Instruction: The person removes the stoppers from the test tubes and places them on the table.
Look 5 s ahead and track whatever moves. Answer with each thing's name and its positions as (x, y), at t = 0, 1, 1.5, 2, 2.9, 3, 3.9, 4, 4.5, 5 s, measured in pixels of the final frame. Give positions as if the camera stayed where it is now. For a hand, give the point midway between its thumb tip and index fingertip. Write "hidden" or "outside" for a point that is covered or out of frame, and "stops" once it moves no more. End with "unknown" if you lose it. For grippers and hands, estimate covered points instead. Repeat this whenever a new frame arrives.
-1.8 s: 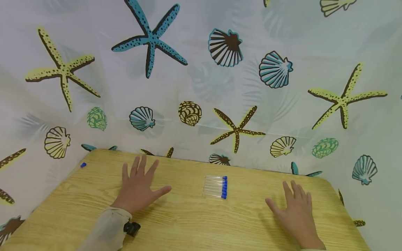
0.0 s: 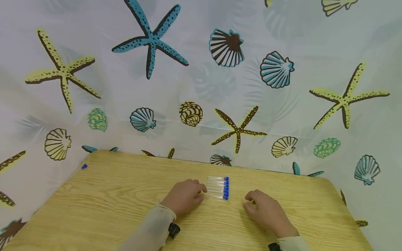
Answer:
clear test tube: (214, 197) (213, 197) (214, 197) (214, 197) (220, 196) (220, 195) (223, 189) (223, 189) (226, 192) (228, 191)
blue stopper: (225, 198) (225, 198) (225, 197) (225, 197) (232, 197) (233, 196) (238, 191) (238, 191) (242, 194) (244, 194)
left hand: (195, 187) (195, 188) (195, 189) (195, 190) (200, 188) (200, 187) (200, 182) (200, 182) (203, 184) (205, 185)
right hand: (229, 196) (230, 196) (230, 195) (226, 196) (227, 193) (227, 192) (229, 184) (229, 184) (229, 188) (229, 188)

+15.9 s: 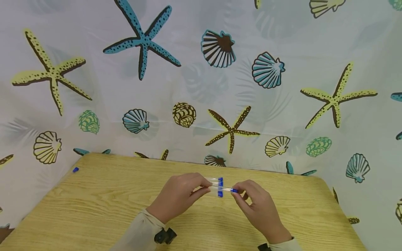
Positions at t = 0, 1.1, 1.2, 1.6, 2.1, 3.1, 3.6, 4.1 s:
clear test tube: (220, 188) (217, 184) (217, 183) (214, 182) (212, 185) (206, 197) (206, 201) (206, 203)
blue stopper: (235, 190) (239, 187) (241, 186) (242, 185) (247, 185) (248, 199) (249, 199) (252, 200)
left hand: (200, 182) (197, 179) (196, 179) (194, 177) (193, 180) (188, 190) (188, 194) (189, 195)
right hand: (219, 185) (223, 182) (225, 182) (226, 180) (230, 180) (232, 194) (233, 193) (235, 194)

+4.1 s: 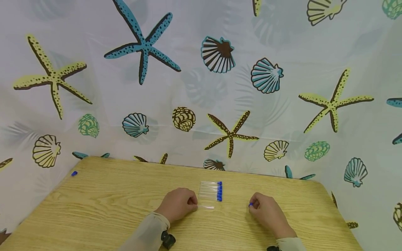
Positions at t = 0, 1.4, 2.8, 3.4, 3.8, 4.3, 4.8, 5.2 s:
left hand: (188, 199) (187, 199) (187, 194) (188, 188) stops

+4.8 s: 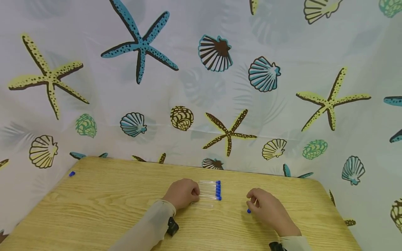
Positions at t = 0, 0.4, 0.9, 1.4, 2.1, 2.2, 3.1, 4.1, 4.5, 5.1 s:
clear test tube: (208, 197) (207, 196) (212, 191) (213, 190) (216, 193) stops
blue stopper: (219, 198) (219, 198) (225, 191) (227, 190) (232, 194) stops
left hand: (189, 190) (188, 189) (192, 185) (191, 185) (193, 187) (193, 187) (196, 187) stops
right hand: (231, 194) (231, 194) (227, 190) (219, 188) stops

